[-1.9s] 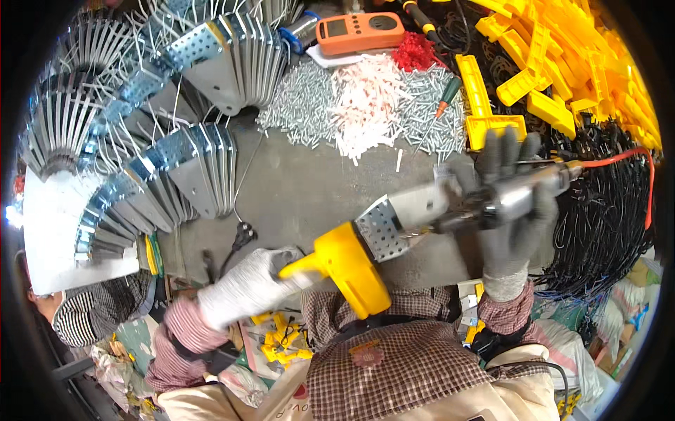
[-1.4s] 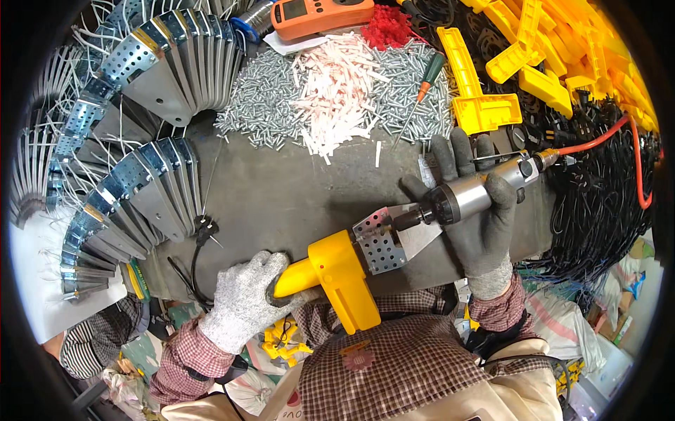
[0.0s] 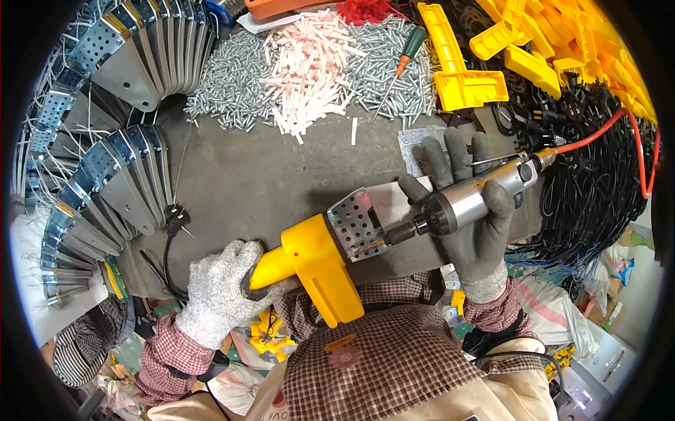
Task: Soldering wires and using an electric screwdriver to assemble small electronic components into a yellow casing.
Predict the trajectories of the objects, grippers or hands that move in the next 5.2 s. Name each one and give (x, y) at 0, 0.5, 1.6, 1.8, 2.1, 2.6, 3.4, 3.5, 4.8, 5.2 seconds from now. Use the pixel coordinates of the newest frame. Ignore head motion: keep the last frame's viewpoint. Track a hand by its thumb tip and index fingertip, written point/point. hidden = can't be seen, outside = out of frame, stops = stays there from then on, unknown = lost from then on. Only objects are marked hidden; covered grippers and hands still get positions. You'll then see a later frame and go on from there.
silver powered screwdriver: (470, 200) (473, 200) (517, 136) stops
assembled yellow corded tool with metal blade: (314, 260) (314, 257) (389, 253) (389, 253) (389, 253) (247, 284) (257, 174) stops
white sheet of green stickers: (264, 23) (264, 23) (264, 23) (264, 23) (264, 23) (261, 17) (254, 6) (262, 2) (217, 35) (208, 29)
left hand: (279, 287)/(258, 252) (282, 287)/(259, 252) (348, 340)/(352, 305) (285, 274)/(334, 273) (280, 277)/(311, 262) (464, 40)/(389, 84) (217, 12)/(219, 16) (213, 12)/(218, 15) (212, 55)/(216, 48) (212, 64)/(207, 51)
right hand: (493, 184)/(471, 136) (490, 182)/(464, 140) (538, 128)/(550, 98) (206, 232)/(202, 223) (168, 296)/(142, 282) unknown

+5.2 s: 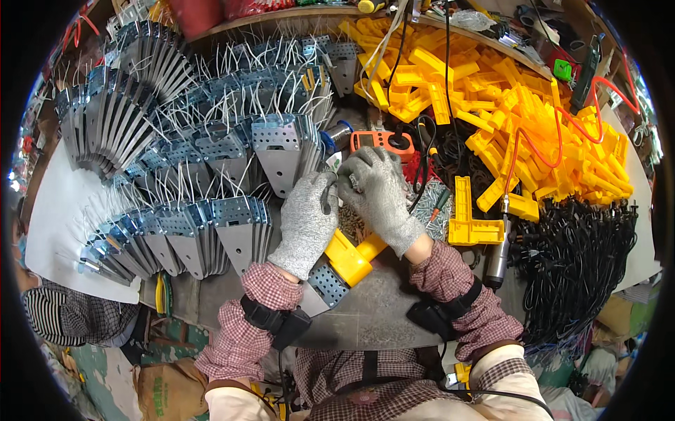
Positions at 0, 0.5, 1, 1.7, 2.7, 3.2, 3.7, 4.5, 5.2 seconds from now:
assembled yellow corded tool with metal blade: (350, 262) (350, 262) (350, 262) (337, 232) hidden hidden hidden hidden hidden
triangular metal blade with perforated base: hidden hidden hidden hidden (102, 269) (165, 279) (399, 309) (408, 303) (407, 301)
left hand: (332, 187)/(328, 176) (333, 185)/(331, 175) (333, 313)/(320, 267) (380, 237)/(369, 215) (121, 265)/(101, 245) (123, 254)/(119, 228) (378, 339)/(383, 293) (378, 332)/(396, 280) (377, 337)/(383, 277)
right hand: (341, 185)/(347, 173) (341, 183)/(346, 172) (348, 221)/(350, 211) (396, 129)/(401, 122) outside outside (479, 198)/(478, 187) (469, 267)/(474, 255) (446, 276)/(459, 268)

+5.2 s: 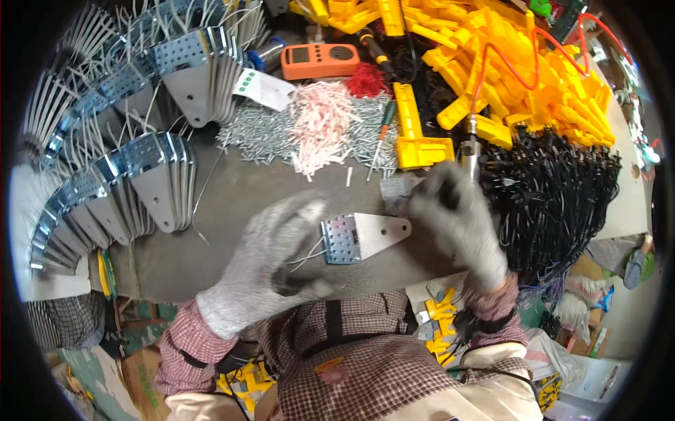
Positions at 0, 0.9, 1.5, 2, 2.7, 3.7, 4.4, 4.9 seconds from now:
yellow T-shaped casing half: (415, 143) (415, 143) (300, 260) (293, 268) (294, 274) (298, 272) (300, 271) (302, 276)
black gasket ring: hidden (326, 257) (323, 243) hidden hidden hidden hidden hidden
left hand: (329, 287)/(325, 207) (334, 287)/(338, 223) (302, 260)/(283, 231) (314, 319)/(330, 249) (309, 326)/(331, 261) (321, 323)/(338, 261) (314, 319)/(335, 254) (328, 327)/(331, 242)
right hand: (408, 204)/(424, 194) (439, 168)/(433, 140) (380, 286)/(373, 221) (415, 187)/(409, 175) (338, 254)/(332, 241) (337, 252)/(329, 210) (394, 168)/(401, 159) (350, 275)/(342, 265)

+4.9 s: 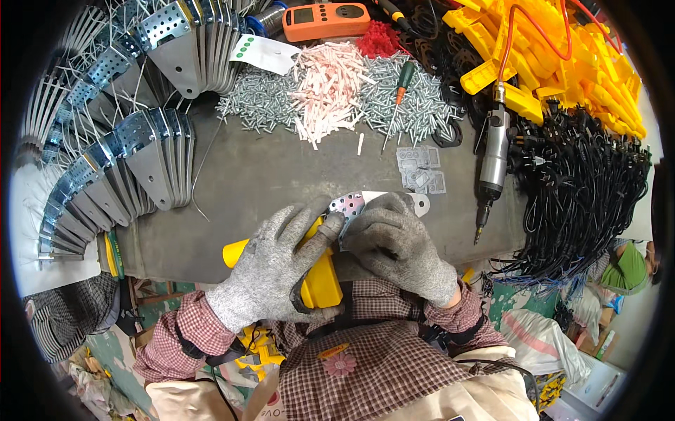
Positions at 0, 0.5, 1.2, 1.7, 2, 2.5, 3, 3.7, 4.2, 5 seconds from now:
silver powered screwdriver: (494, 154) (494, 154) (494, 154) (494, 154) (500, 155) (453, 176) (451, 184) (450, 182) (446, 182) (461, 195)
triangular metal blade with perforated base: (369, 210) (372, 206) (377, 212) (381, 210) (385, 219) (379, 219) (375, 219) (373, 216) (371, 218) (382, 216)
yellow T-shaped casing half: (304, 256) (303, 257) (311, 259) (316, 255) (317, 257) (311, 254) (311, 253) (308, 250) (308, 251) (316, 266)
left hand: (333, 310)/(338, 217) (332, 306)/(343, 234) (335, 310)/(344, 219) (338, 308)/(350, 232) (346, 303)/(360, 240) (339, 298)/(354, 241) (333, 299)/(351, 243) (329, 300)/(350, 242) (327, 302)/(347, 247) (340, 312)/(341, 218)
right hand: (358, 255)/(349, 244) (353, 261)/(345, 246) (353, 253)/(352, 242) (359, 256)/(358, 244) (493, 173)/(524, 152) (498, 156)/(475, 131) (480, 163)/(471, 148) (484, 162)/(472, 143) (475, 161)/(463, 140) (492, 177)/(481, 156)

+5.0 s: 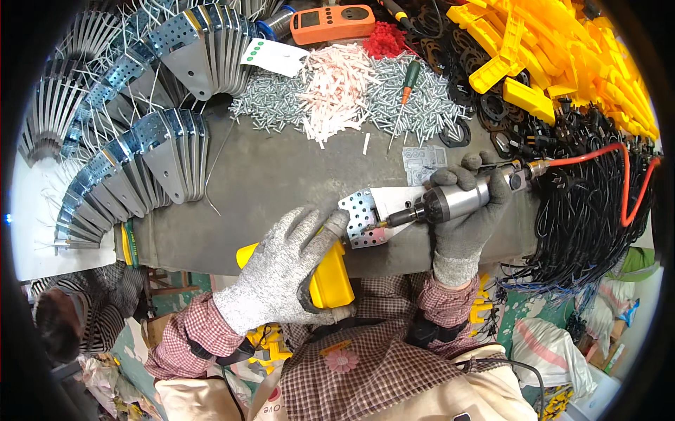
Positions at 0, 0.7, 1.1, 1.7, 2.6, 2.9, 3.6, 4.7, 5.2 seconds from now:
silver powered screwdriver: (467, 196) (461, 202) (498, 148) (515, 141) stops
triangular metal blade with perforated base: (380, 215) (379, 213) (396, 202) (304, 222) (299, 240) stops
yellow T-shaped casing half: (316, 261) (320, 260) (352, 284) (365, 234) (360, 226) stops
black power cord with plug: hidden hidden hidden hidden hidden (505, 72) (492, 149) (476, 112) (479, 122)
small pale insulating sleeve: hidden hidden hidden hidden hidden hidden hidden (334, 159) (348, 169)
left hand: (340, 309)/(343, 216) (351, 304)/(339, 220) (395, 236)/(365, 199) (362, 151)/(371, 143) (322, 192)/(333, 185) (322, 200)/(332, 196) (313, 200)/(330, 180) (336, 158)/(343, 148) (347, 170)/(353, 152)
right hand: (498, 178)/(488, 156) (491, 179)/(481, 162) (522, 114)/(497, 115) (407, 246)/(386, 224) unknown

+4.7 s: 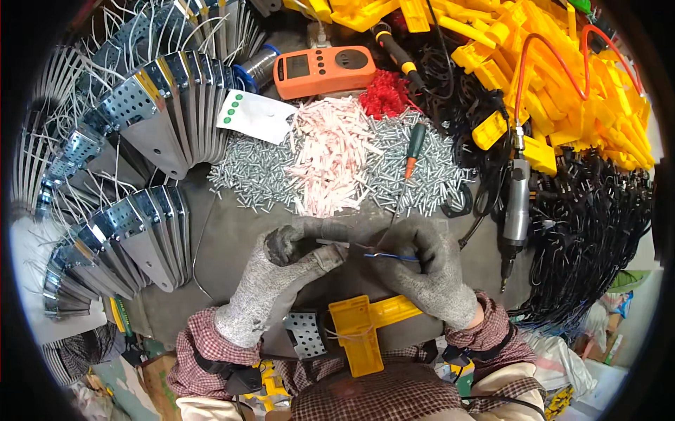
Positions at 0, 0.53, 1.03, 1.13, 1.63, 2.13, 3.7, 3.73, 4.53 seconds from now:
black power cord with plug: (487, 189) (487, 194) (502, 191) (502, 195) (495, 203) (494, 203) (498, 200) (499, 198) (501, 193)
small pale insulating sleeve: (332, 243) (348, 252) (399, 208) (368, 283) (368, 283) (368, 283) hidden hidden hidden
small pale insulating sleeve: hidden hidden hidden hidden (328, 249) (328, 250) (366, 241) (371, 236) hidden
left hand: (337, 252)/(342, 234) (348, 260)/(354, 237) (368, 153)/(375, 137) (363, 150)/(370, 133) (336, 258)/(336, 235) (338, 257)/(337, 236) (366, 253)/(356, 224) (370, 252)/(361, 224) (324, 247)/(298, 248)
right hand: (379, 261)/(388, 253) (376, 261)/(371, 242) (431, 204)/(415, 198) (414, 208)/(401, 203) (379, 262)/(378, 251) (378, 261)/(378, 250) (400, 247)/(389, 187) (397, 248)/(382, 192) (394, 239)/(393, 226)

